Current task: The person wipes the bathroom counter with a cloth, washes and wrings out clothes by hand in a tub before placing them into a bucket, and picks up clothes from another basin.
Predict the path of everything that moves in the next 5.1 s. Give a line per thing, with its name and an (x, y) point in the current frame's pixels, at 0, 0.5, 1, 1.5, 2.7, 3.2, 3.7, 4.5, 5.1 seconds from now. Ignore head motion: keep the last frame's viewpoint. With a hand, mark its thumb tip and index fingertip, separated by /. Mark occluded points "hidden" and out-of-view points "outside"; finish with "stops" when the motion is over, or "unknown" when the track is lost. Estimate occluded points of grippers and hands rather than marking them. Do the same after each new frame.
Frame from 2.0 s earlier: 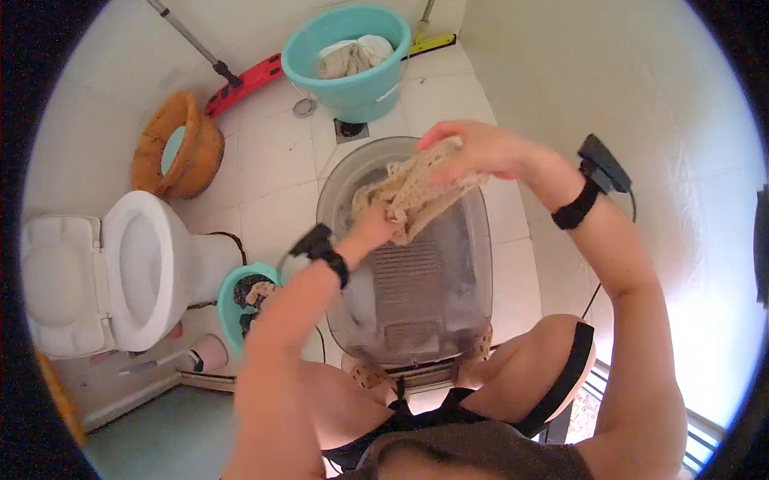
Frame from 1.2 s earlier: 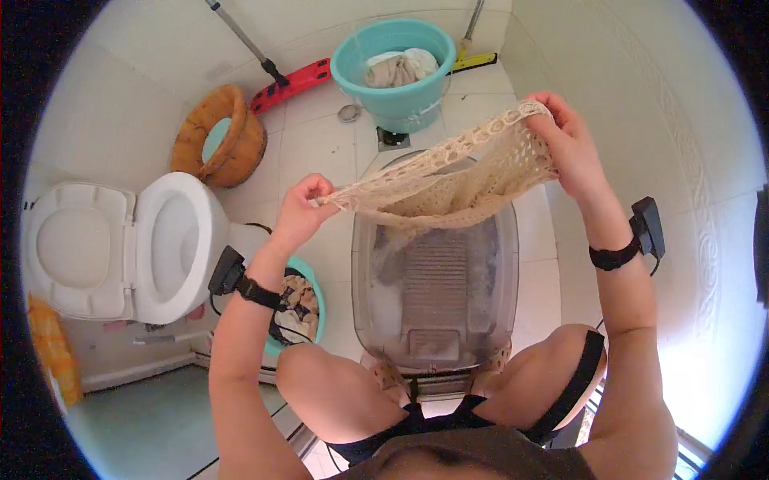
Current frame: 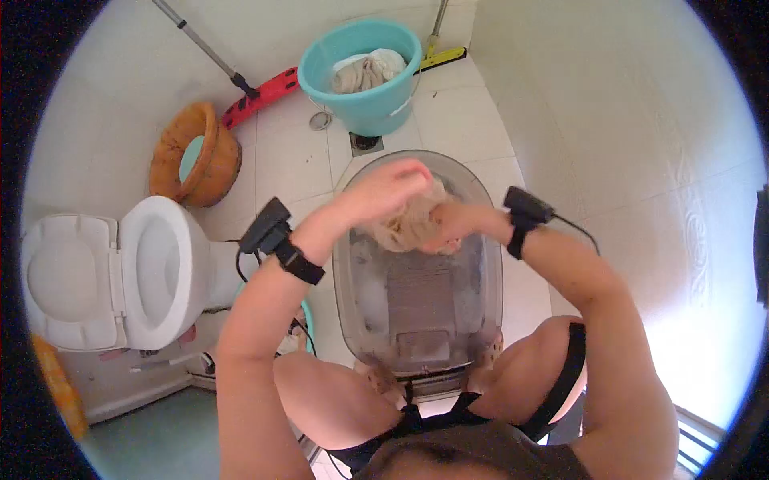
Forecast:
beige crochet garment: (408, 221) (420, 200) (438, 161) (407, 208) (404, 150) (406, 183) (414, 214) (439, 220) (436, 235)
left hand: (428, 166)/(429, 166) (374, 204)/(365, 181) (369, 190)/(376, 193) (381, 205)/(385, 188) (422, 128)/(414, 117) (350, 138)/(345, 133) (398, 208)/(394, 230) (419, 188)/(443, 180) (421, 219)/(458, 215)
right hand: (438, 247)/(434, 234) (453, 128)/(442, 131) (495, 67)/(487, 27) (442, 191)/(429, 173) (430, 153)/(425, 75) (426, 184)/(430, 153) (439, 205)/(432, 188) (452, 170)/(421, 179) (440, 159)/(417, 157)

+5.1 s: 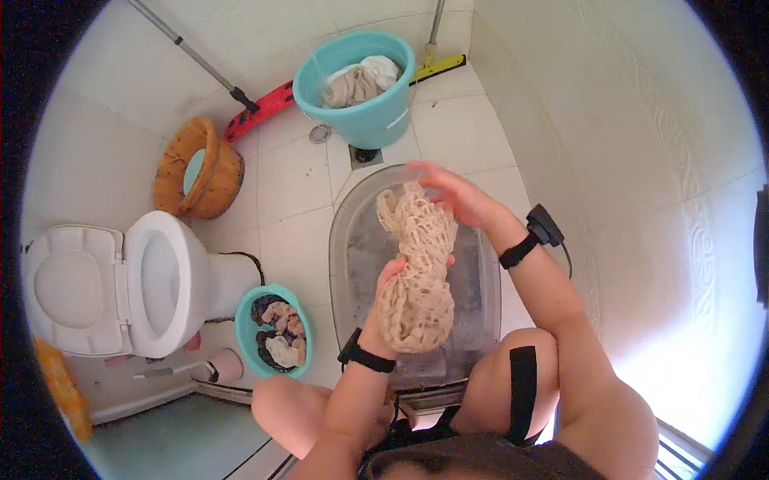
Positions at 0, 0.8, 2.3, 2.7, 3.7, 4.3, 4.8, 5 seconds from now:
beige crochet garment: (418, 266) (419, 271) (437, 247) (408, 265) (315, 93) stops
small sheer beige sock: hidden hidden hidden (407, 214) (407, 214) (382, 241) (372, 242) (389, 236)
left hand: (403, 250)/(443, 244) (429, 263)/(423, 243) (448, 282)/(445, 276) (460, 321)/(468, 309) (313, 185)/(297, 166) (339, 258)/(340, 249) (323, 258)/(321, 247) (352, 251)/(353, 236)
right hand: (424, 187)/(403, 183) (392, 232)/(381, 224) (401, 206)/(391, 218) (392, 275)/(395, 268) (380, 70)/(395, 63) (393, 242)/(390, 244) (383, 234)/(384, 241) (398, 232)/(398, 234)

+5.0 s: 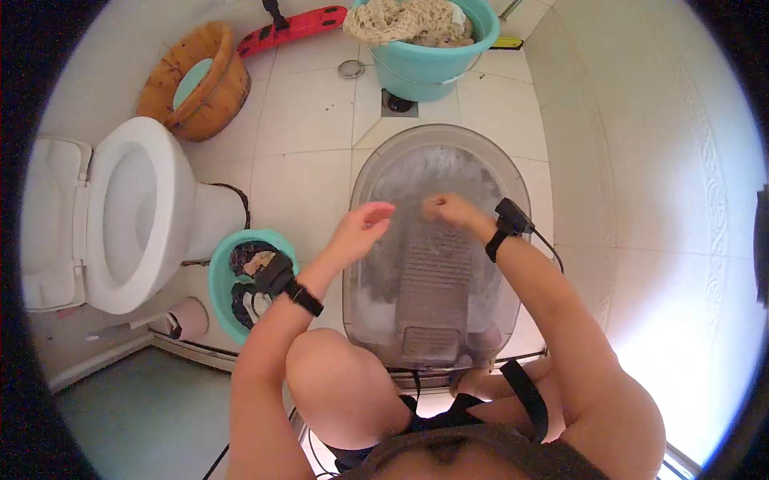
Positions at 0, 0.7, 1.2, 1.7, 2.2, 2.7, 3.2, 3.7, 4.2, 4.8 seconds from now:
small sheer beige sock: (429, 210) (382, 211) (437, 198) (418, 213) (397, 231) (413, 220) (428, 209) (415, 224) (381, 230) (432, 217)
left hand: (385, 218)/(387, 200) (391, 196)/(406, 209) (392, 202)/(401, 209) (394, 200)/(419, 202) (392, 214)/(402, 212) (384, 218)/(396, 217) (402, 216)/(403, 216) (390, 215)/(400, 217) (378, 195)/(398, 196) (367, 213)/(349, 181)
right hand: (429, 206)/(426, 207) (377, 212)/(382, 201) (448, 197)/(449, 194) (379, 224)/(390, 221) (399, 219)/(401, 216) (349, 249)/(354, 233) (431, 204)/(435, 199) (429, 203)/(435, 205) (388, 222)/(389, 209) (437, 198)/(432, 220)

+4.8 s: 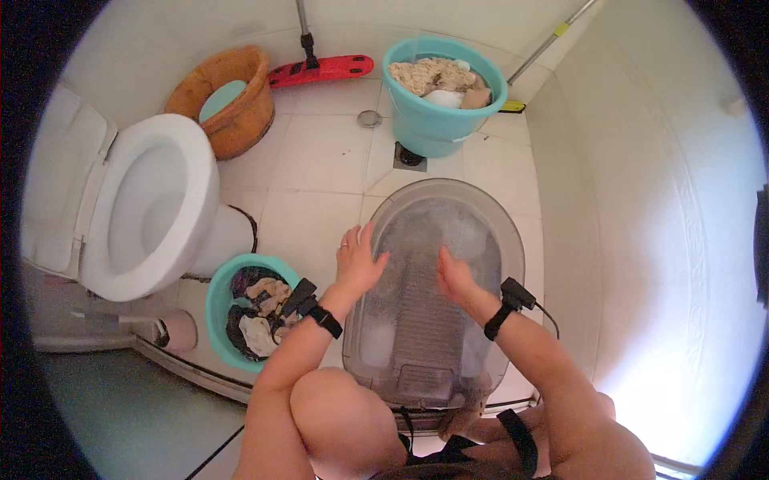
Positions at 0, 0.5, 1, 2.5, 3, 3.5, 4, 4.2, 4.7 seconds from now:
small sheer beige sock: (442, 254) (454, 115) hidden hidden hidden hidden hidden hidden hidden
bunch of beige socks: (269, 294) (269, 294) (277, 298) (399, 252) (391, 268) (412, 251) (386, 255) (403, 261) (400, 263)
left hand: (379, 250)/(367, 218) (370, 260)/(362, 227) (283, 309)/(276, 280) (394, 260)/(388, 239) (347, 288)/(346, 271) (390, 249)/(381, 251) (393, 245)/(398, 253) (396, 249)/(407, 255) (386, 254)/(398, 261)
right hand: (444, 242)/(437, 262) (463, 105)/(446, 108) (502, 293)/(497, 281) (501, 307)/(497, 285) (390, 269)/(385, 260) (415, 253)/(414, 244) (395, 251)/(402, 247) (413, 231)/(417, 225) (378, 268)/(384, 262)

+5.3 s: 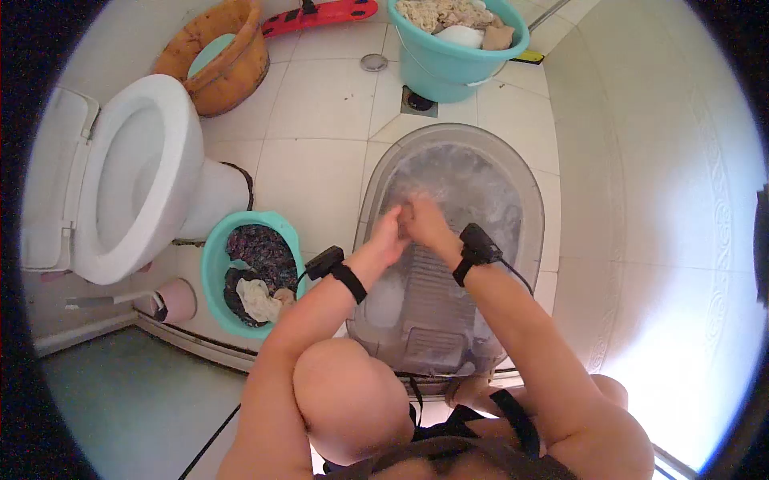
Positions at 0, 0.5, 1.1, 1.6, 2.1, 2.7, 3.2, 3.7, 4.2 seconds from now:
bunch of beige socks: (406, 214) (407, 214) (408, 215) (436, 207) (441, 193) (457, 205) (468, 216) hidden hidden
small beige sock: (284, 296) (284, 296) (284, 296) (284, 296) (284, 296) (281, 293) (229, 266) (415, 233) hidden
left hand: (400, 202)/(412, 203) (403, 193)/(416, 196) (321, 233)/(322, 220) (293, 275)/(286, 266) (361, 261)/(350, 240) (283, 288)/(284, 284) (210, 246)/(212, 234) (411, 211)/(417, 200) (401, 195)/(412, 196)
right hand: (410, 200)/(416, 185) (384, 211)/(390, 197) (406, 222)/(403, 205) (437, 184)/(448, 173) (442, 186)/(446, 172) (458, 215)/(460, 200) (462, 220)/(467, 206) (411, 202)/(397, 205) (402, 211)/(399, 200)

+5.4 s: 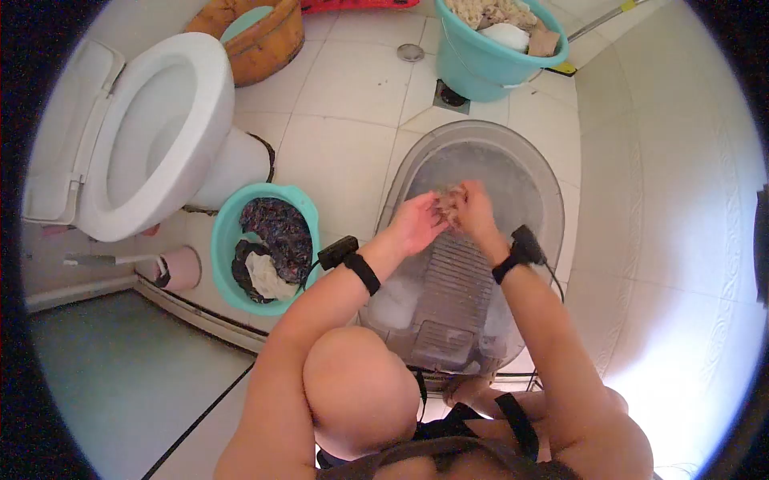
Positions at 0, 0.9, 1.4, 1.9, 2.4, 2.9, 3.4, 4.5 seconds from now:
bunch of beige socks: (448, 205) (439, 224) (427, 213) (419, 220) (412, 227) (421, 230) (445, 210) (447, 214)
left hand: (430, 187)/(448, 189) (437, 197)/(450, 201) (418, 193)/(436, 199) (432, 204)/(439, 213) (413, 255)/(412, 244) (420, 229)/(419, 199) (429, 198)/(438, 188) (445, 233)/(438, 206)
right hand: (450, 195)/(456, 182) (442, 221)/(437, 209) (422, 199)/(419, 199) (424, 200)/(429, 217) (429, 243)/(416, 227) (423, 236)/(411, 218) (462, 197)/(448, 189) (455, 206)/(454, 199)

